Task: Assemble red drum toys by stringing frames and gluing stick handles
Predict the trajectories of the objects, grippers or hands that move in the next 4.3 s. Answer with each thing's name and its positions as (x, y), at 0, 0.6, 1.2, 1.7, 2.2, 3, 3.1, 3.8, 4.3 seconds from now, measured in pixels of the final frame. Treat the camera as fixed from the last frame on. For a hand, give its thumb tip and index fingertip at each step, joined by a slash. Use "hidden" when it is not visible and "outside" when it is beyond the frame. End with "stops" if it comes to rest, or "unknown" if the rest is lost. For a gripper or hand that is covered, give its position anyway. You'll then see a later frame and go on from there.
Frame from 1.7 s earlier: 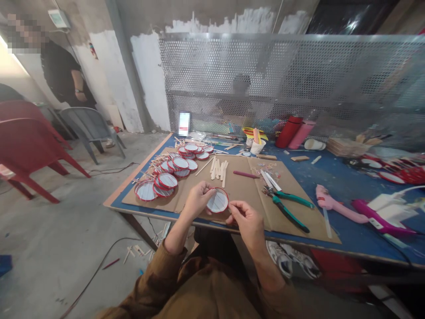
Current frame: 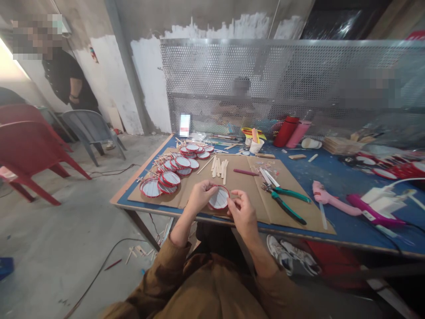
red-rimmed white drum frame: (218, 198) (222, 206) (224, 197) (216, 187) (217, 191) (204, 179) stops
flat wooden stick: hidden hidden hidden hidden hidden hidden hidden (230, 171) (220, 187)
left hand: (218, 188)/(218, 190) (223, 195)/(225, 190) (222, 191)/(222, 189) (211, 183)/(211, 182) (212, 183)/(211, 182) (223, 200)/(225, 203) (224, 202)/(226, 202) (226, 196)/(226, 199) (224, 184)/(219, 185)
right hand: (228, 198)/(230, 195) (228, 196)/(226, 198) (231, 193)/(234, 194) (230, 195)/(231, 200) (225, 188)/(226, 193) (238, 188)/(239, 192) (247, 180)/(246, 185) (235, 179)/(234, 180) (223, 186)/(224, 190)

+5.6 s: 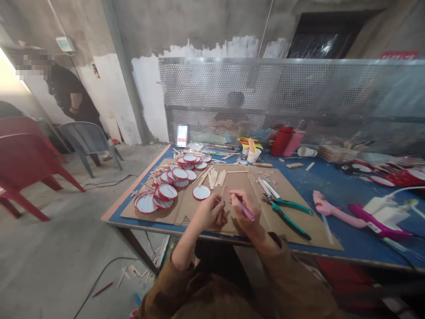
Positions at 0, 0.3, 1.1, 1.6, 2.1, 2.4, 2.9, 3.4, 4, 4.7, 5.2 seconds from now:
flat wooden stick: (222, 197) (222, 196) (214, 191) (208, 192) (206, 189) (205, 188) (205, 190) (205, 190) (204, 193) (212, 196) (209, 194)
pink pen: (245, 209) (245, 208) (220, 196) (247, 205) stops
pale gray pen: hidden hidden hidden hidden hidden hidden hidden (216, 159) (222, 194) (250, 170) (250, 174)
left hand: (227, 202)/(224, 203) (226, 203)/(224, 204) (219, 194)/(215, 201) (218, 193)/(212, 196) (216, 191)/(212, 198) (213, 190)/(210, 197) (212, 190)/(210, 197) (212, 190)/(210, 197) (214, 190)/(213, 191) (219, 196)/(218, 209) (215, 195)/(216, 206)
right hand: (234, 197)/(229, 195) (235, 196)/(230, 193) (225, 197)/(217, 184) (234, 181)/(225, 171) (242, 178)/(243, 182) (263, 224)/(256, 233) (226, 167)/(222, 170) (224, 162)/(221, 162) (230, 196)/(228, 202) (243, 167)/(249, 177) (245, 168)/(250, 178)

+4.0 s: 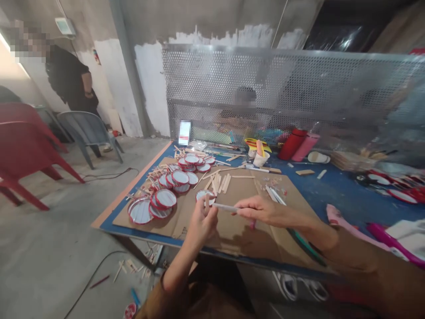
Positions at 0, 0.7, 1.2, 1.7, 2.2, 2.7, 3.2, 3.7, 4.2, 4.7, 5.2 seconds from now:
flat wooden stick: (207, 205) (215, 209) (212, 206) (210, 204) (212, 202) (212, 202) (212, 205) (214, 212) (214, 211) (218, 212) (212, 208)
pale gray pen: (227, 208) (261, 182) (261, 186) (245, 197) (239, 208) (239, 207) (244, 203) (239, 203) (239, 202) (242, 207) (252, 177)
left hand: (218, 204)/(217, 202) (224, 211)/(221, 225) (220, 209)/(219, 220) (219, 208)/(218, 216) (219, 205)/(221, 216) (216, 205)/(221, 217) (221, 208)/(220, 217) (227, 216)/(222, 220) (227, 216)/(222, 218) (232, 220)/(226, 215) (223, 211)/(220, 219)
right hand: (237, 213)/(233, 218) (254, 178)/(259, 190) (255, 180)/(260, 190) (235, 193)/(238, 201) (231, 206)/(229, 204) (230, 205)/(228, 203) (237, 198)/(235, 202) (232, 197)/(235, 207) (230, 200)/(236, 209) (237, 199)/(240, 211) (242, 180)/(253, 183)

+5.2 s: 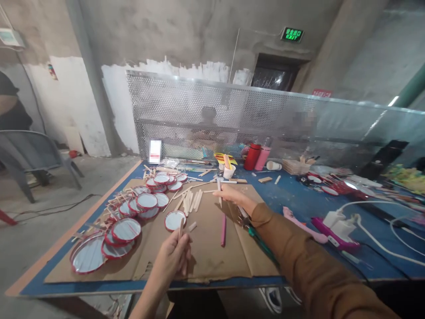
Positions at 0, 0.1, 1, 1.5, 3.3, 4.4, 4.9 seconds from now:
flat wooden stick: (181, 230) (180, 229) (179, 230) (176, 233) (174, 236) (178, 231) (182, 224)
pale gray pen: (219, 191) (214, 193) (195, 224) (207, 209) (206, 205) stops
white marker with dark end: hidden (220, 178) (220, 178) (220, 178) hidden (193, 215) (196, 215)
left hand: (191, 231)/(190, 241) (190, 230)/(189, 238) (196, 234)/(189, 226) (192, 230)/(188, 234) (187, 228)/(189, 233) (190, 229)/(194, 241) (196, 226)/(196, 238)
right hand: (212, 193)/(222, 196) (207, 198)/(215, 201) (195, 228)/(195, 228) (198, 204)/(202, 214) unknown

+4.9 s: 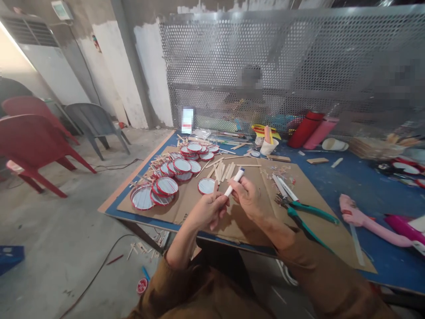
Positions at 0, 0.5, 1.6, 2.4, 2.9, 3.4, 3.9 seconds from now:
flat wooden stick: (215, 191) (210, 203) (203, 199) stops
white marker with dark end: (234, 183) (274, 163) (277, 163) (245, 177) (244, 180) stops
translucent marker cap: (226, 195) hidden (219, 204) stops
left hand: (230, 195)/(228, 206) (228, 206)/(225, 221) (218, 199)/(219, 205) (219, 202)/(220, 202) (220, 203)/(220, 203) stops
right hand: (230, 179)/(234, 188) (269, 155)/(274, 168) (271, 159)/(272, 164) (251, 180)/(243, 173) (254, 176)/(248, 170) (249, 171)/(247, 175) (238, 176)/(241, 179)

